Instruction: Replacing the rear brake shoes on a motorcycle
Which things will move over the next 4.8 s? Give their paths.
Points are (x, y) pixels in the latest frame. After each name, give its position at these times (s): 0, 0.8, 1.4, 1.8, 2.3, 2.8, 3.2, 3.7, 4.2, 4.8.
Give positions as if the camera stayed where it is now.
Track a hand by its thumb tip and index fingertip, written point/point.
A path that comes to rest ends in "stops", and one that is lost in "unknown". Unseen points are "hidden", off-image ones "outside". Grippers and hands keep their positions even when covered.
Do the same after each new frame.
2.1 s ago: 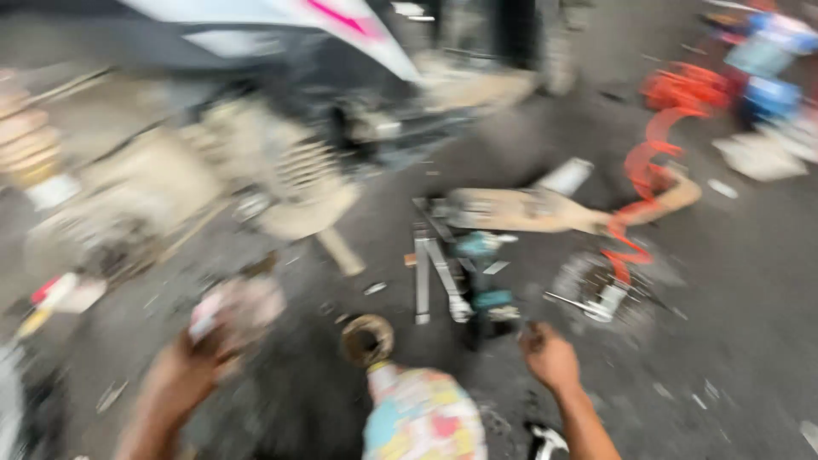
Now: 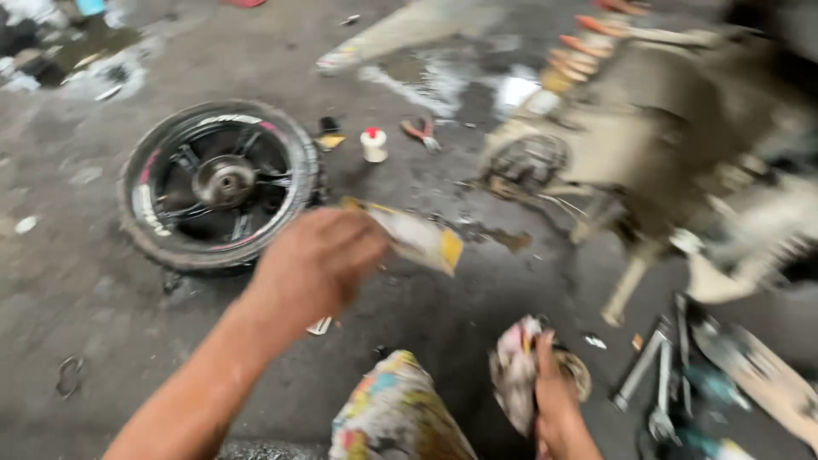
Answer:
dirty pinkish-white rag: (516, 371) outside outside (717, 459) (765, 426) (631, 305) (665, 285) (649, 297) (569, 212) (554, 265)
yellow cardboard box: (409, 235) outside (718, 423) (680, 438) stops
translucent plastic bag: hidden hidden (639, 397) (635, 423) (708, 430) (611, 344) (622, 326) (613, 255) (586, 244) (563, 235)
left hand: (350, 265)/(378, 246) outside (642, 442)/(589, 374) (610, 400)/(607, 384) (750, 411)/(736, 375) (656, 297)/(616, 303) (650, 267)/(607, 279) (618, 266)/(579, 234) (613, 281)/(580, 246) (574, 248)/(543, 248)
right hand: (550, 338)/(521, 348) outside outside/(746, 444) (705, 439)/(699, 441) (720, 453)/(788, 371) (620, 337)/(634, 282) (648, 305)/(681, 284) (469, 307)/(469, 264) (522, 245)/(522, 223) (539, 283)/(544, 266)

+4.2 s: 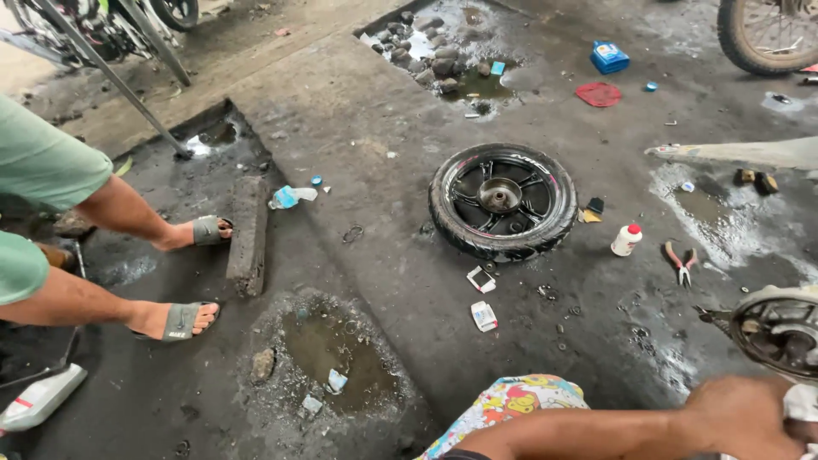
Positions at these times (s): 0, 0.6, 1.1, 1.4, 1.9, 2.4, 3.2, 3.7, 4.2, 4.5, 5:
dirty pinkish-white rag: (803, 406) (741, 449) outside outside outside outside outside outside outside outside outside
translucent plastic bag: (797, 417) (775, 410) (668, 305) (763, 395) outside outside outside outside outside outside outside
left hand: (802, 442)/(786, 409) (777, 399)/(739, 391) (665, 280)/(651, 282) (782, 327)/(761, 337) outside/(817, 445) (800, 392)/(789, 421) outside (816, 427)/outside outside (812, 455)/outside (803, 454)/outside
right hand: (715, 394)/(731, 380) (708, 450)/(727, 441) outside outside outside outside outside outside outside outside outside

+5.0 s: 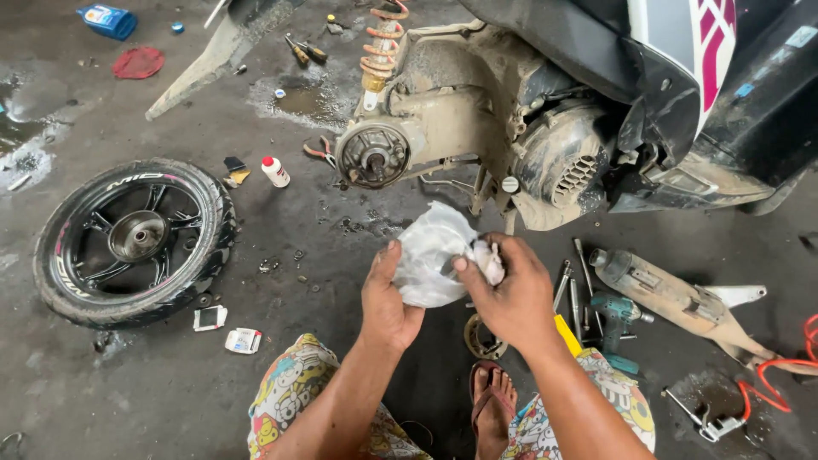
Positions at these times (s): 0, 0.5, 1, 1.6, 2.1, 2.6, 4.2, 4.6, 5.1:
dirty pinkish-white rag: (487, 262) (536, 262) (539, 265) (610, 229) (607, 230) (607, 248) hidden (530, 343) (491, 301)
translucent plastic bag: (433, 257) (463, 277) (467, 264) (498, 233) (454, 253) (408, 292) (440, 369) stops
curved silver brake shoe: hidden hidden hidden (541, 252) (537, 259) (526, 285) (520, 400) (488, 370) (442, 320)
curved silver brake shoe: hidden hidden hidden (554, 199) (549, 210) (534, 233) (535, 371) (498, 341) (452, 288)
left hand: (396, 243)/(402, 255) (421, 258)/(430, 248) (414, 235)/(425, 247) (458, 290)/(451, 291) (409, 289)/(414, 275) (407, 292)/(389, 284) (216, 291)/(215, 299) (218, 296)/(219, 299) (255, 251)/(248, 260)
right hand: (463, 257)/(485, 241) (472, 271)/(494, 252) (507, 254)/(527, 242) (579, 214)/(593, 223) (579, 221)/(598, 228) (567, 242)/(582, 241) (563, 333)/(557, 359) (506, 351)/(519, 346) (471, 299)/(484, 304)

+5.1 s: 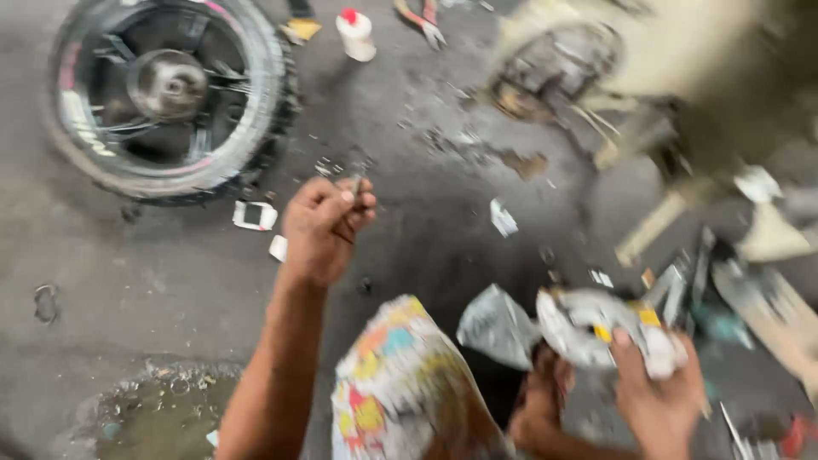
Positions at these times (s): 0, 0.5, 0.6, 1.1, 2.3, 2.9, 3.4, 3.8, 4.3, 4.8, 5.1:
dirty pinkish-white rag: (661, 351) outside outside outside outside outside outside outside outside outside outside
curved silver brake shoe: (573, 342) outside outside outside outside outside outside outside outside outside outside
curved silver brake shoe: (598, 307) (741, 444) outside outside outside outside outside outside outside outside outside
small metal coil spring: (357, 187) hidden hidden hidden hidden hidden hidden hidden outside outside hidden
left hand: (352, 195)/(341, 207) outside/(670, 441) outside outside outside outside outside outside outside outside outside
right hand: (627, 335)/(645, 349) outside outside outside outside outside outside outside outside outside outside

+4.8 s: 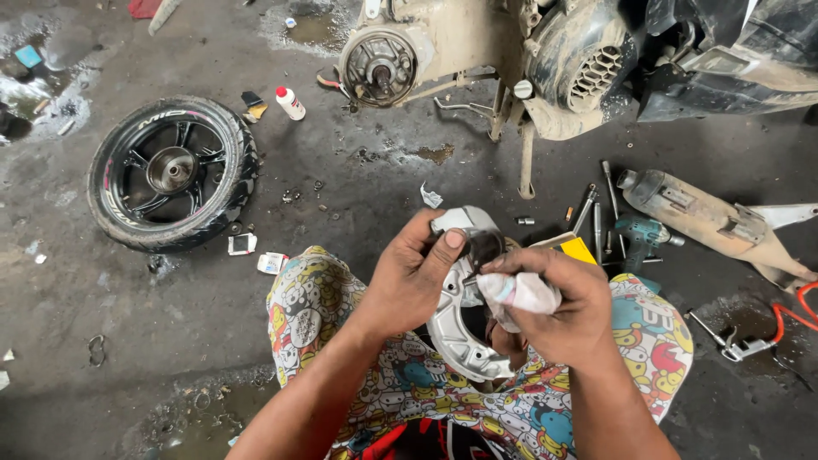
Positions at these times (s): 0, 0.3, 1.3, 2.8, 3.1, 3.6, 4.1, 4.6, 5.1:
dirty pinkish-white rag: (521, 294) (559, 253) (543, 261) (527, 271) (516, 280) (507, 298) (500, 298) (522, 263) (511, 249)
curved silver brake shoe: (454, 342) (446, 342) (431, 318) (460, 324) (457, 322) (440, 326) (440, 320) (422, 274) (427, 283)
curved silver brake shoe: (470, 226) (465, 232) (502, 277) (485, 256) (478, 269) (462, 284) (459, 282) (484, 269) (480, 259)
left hand: (454, 231)/(465, 227) (445, 230)/(457, 234) (399, 215)/(430, 236) (471, 279)/(465, 261) (450, 290)/(461, 293) (442, 269)/(460, 274) (444, 281)/(459, 264) (429, 277)/(428, 239) (435, 307)/(425, 261)
right hand: (493, 284)/(497, 269) (543, 239)/(545, 220) (506, 259)/(507, 226) (478, 273)/(492, 256) (473, 284)/(485, 258) (473, 294)/(478, 279) (473, 290)/(482, 274) (479, 298)/(495, 269) (475, 280)/(490, 259)

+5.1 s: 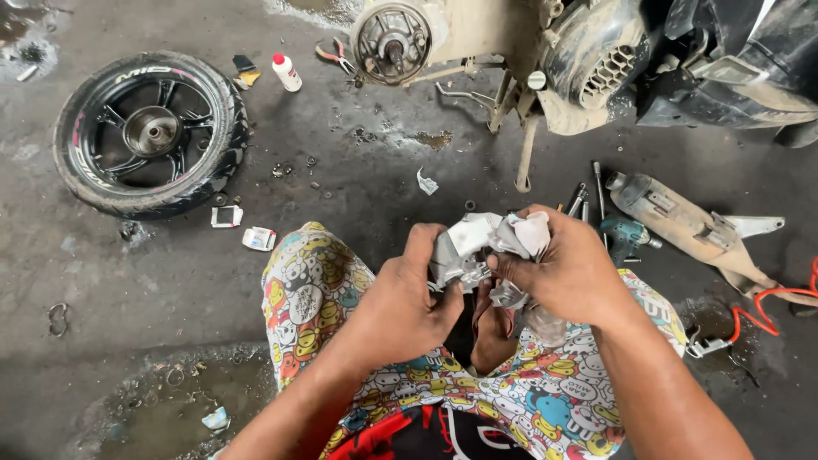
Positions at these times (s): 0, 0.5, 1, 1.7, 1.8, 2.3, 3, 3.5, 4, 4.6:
dirty pinkish-white rag: (530, 235) (530, 234) (554, 228) (547, 255) (558, 259) (534, 240) (506, 229) (474, 224) (483, 313) (472, 308)
curved silver brake shoe: (450, 262) (449, 262) (436, 260) (433, 247) (412, 237) (412, 257) (386, 264) (382, 265) (398, 261) (389, 266)
curved silver brake shoe: (498, 243) (503, 257) (525, 258) (511, 263) (516, 275) (509, 280) (478, 239) (455, 258) (450, 287) (440, 287)
small metal coil spring: hidden hidden (480, 306) (469, 298) (453, 284) (461, 308) hidden hidden (424, 303) (416, 307)
left hand: (457, 287)/(449, 240) (464, 281)/(446, 255) (460, 303)/(442, 260) (455, 282)/(431, 245) (441, 277)/(419, 241) (445, 292)/(428, 240) (405, 313)/(378, 246) (398, 311)/(372, 241) (409, 305)/(395, 263) (398, 311)/(383, 270)
right hand: (493, 263)/(508, 244) (481, 262)/(489, 246) (514, 231)/(510, 229) (507, 279)/(501, 251) (508, 285)/(503, 252) (509, 243)/(499, 249) (439, 260)/(442, 225) (458, 264)/(445, 232) (433, 253)/(425, 248) (433, 249)/(431, 234)

